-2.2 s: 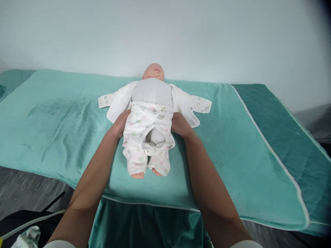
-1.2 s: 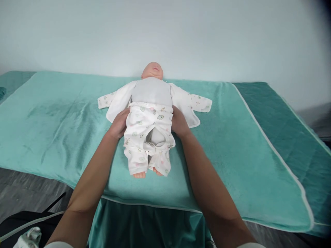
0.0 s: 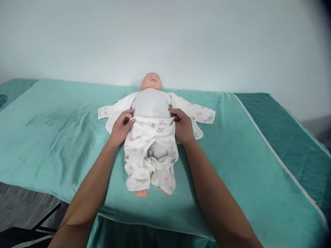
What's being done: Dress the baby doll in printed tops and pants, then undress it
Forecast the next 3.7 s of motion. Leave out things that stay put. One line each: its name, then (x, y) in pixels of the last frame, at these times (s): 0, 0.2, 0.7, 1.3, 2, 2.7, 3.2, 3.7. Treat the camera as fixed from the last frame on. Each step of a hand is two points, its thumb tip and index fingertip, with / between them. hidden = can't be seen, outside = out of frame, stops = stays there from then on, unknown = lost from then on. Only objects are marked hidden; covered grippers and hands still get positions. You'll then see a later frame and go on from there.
white printed baby pants: (151, 152) (151, 148) (151, 149) (153, 145) (153, 141) (153, 139) (152, 137) (154, 135)
left hand: (135, 119)/(132, 121) (134, 107)/(131, 110) (137, 108)/(137, 110) (138, 97)/(136, 100) (137, 92)/(135, 97) (137, 102)/(144, 95) (132, 111)/(137, 108) (140, 114)/(141, 114)
right hand: (171, 121)/(168, 114) (167, 115)/(167, 114) (167, 110)/(169, 111) (166, 98)/(170, 102) (166, 93)/(169, 99) (162, 99)/(157, 96) (173, 111)/(170, 107) (162, 115)/(164, 116)

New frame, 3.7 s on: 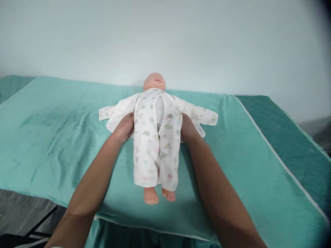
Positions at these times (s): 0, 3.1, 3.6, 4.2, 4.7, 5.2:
right hand: (166, 116)/(168, 117) (165, 114)/(166, 116) (167, 112)/(168, 113) (177, 105)/(173, 102) (171, 103)/(170, 103) (170, 102)/(171, 102)

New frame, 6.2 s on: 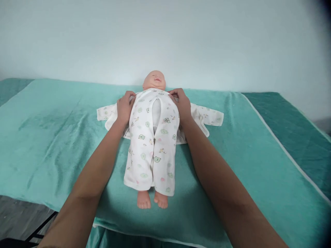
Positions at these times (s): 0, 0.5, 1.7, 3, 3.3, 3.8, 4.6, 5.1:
white printed baby pants: (153, 140) (151, 137) (151, 149) (152, 149) (153, 148) (152, 147) (152, 147) (151, 140)
left hand: (135, 98)/(137, 97) (133, 129)/(136, 121) (124, 200)/(126, 200) (148, 203)/(154, 206) (145, 207)/(148, 204) (140, 209)/(152, 209) (126, 190)/(130, 186) (137, 139)/(141, 130)
right hand: (169, 95)/(168, 95) (169, 118)/(169, 103) (154, 196)/(148, 198) (171, 204)/(172, 206) (169, 210)/(173, 210) (165, 204)/(172, 210) (176, 206)/(179, 209) (171, 145)/(164, 139)

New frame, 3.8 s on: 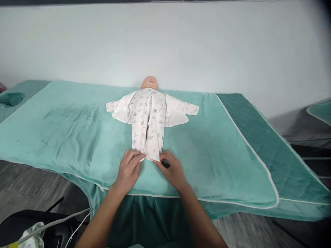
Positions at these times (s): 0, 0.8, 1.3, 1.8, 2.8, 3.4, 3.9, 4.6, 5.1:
white printed baby pants: (148, 123) (148, 124) (148, 125) (151, 122) (149, 124) (150, 122) (149, 124) (150, 140) (150, 140)
left hand: (140, 160)/(147, 156) (130, 151)/(133, 149) (137, 124)/(140, 118) (144, 125)/(144, 120) (139, 125)/(138, 128) (141, 124)/(144, 120) (139, 127)/(140, 128) (118, 119)/(113, 116) (118, 116)/(114, 117)
right hand: (156, 160)/(160, 163) (163, 160)/(165, 162) (162, 129)/(158, 125) (162, 122)/(159, 123) (162, 132)/(161, 134) (157, 130)/(157, 132) (158, 133)/(155, 131) (184, 122)/(192, 120) (168, 107)/(171, 110)

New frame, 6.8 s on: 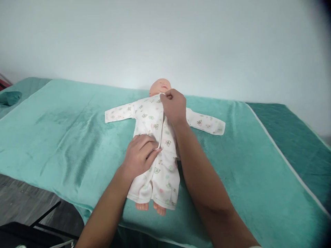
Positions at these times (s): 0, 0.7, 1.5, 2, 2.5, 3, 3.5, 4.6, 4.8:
left hand: (160, 149)/(158, 150) (152, 100)/(156, 99) (158, 96)/(160, 98) (156, 98)/(158, 99) (155, 99)/(158, 97) (155, 99)/(158, 100) (153, 101)/(160, 96) (150, 102)/(159, 102) (150, 101)/(160, 99)
right hand: (164, 96)/(164, 101) (161, 101)/(169, 104) (163, 95)/(162, 97) (162, 98)/(161, 99) (163, 99)/(160, 99) (160, 102)/(160, 101) (158, 103)/(160, 100) (168, 98)/(162, 102) (168, 98)/(161, 102)

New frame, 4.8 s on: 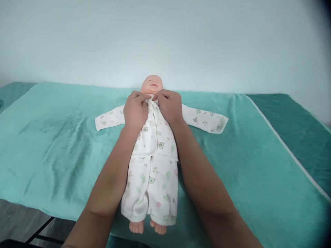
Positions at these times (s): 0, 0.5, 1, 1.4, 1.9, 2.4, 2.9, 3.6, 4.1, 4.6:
left hand: (141, 102)/(152, 99) (143, 102)/(151, 101) (143, 101)/(151, 99) (143, 103)/(154, 101) (141, 108)/(150, 107) (149, 110)/(152, 108) stops
right hand: (160, 97)/(153, 102) (160, 100)/(152, 103) (159, 110)/(152, 102) (159, 105)/(155, 99) (160, 107)/(152, 106) (155, 113)/(159, 115) (157, 111)/(158, 117) (157, 109)/(156, 111) (157, 109)/(155, 110) (154, 110)/(153, 110)

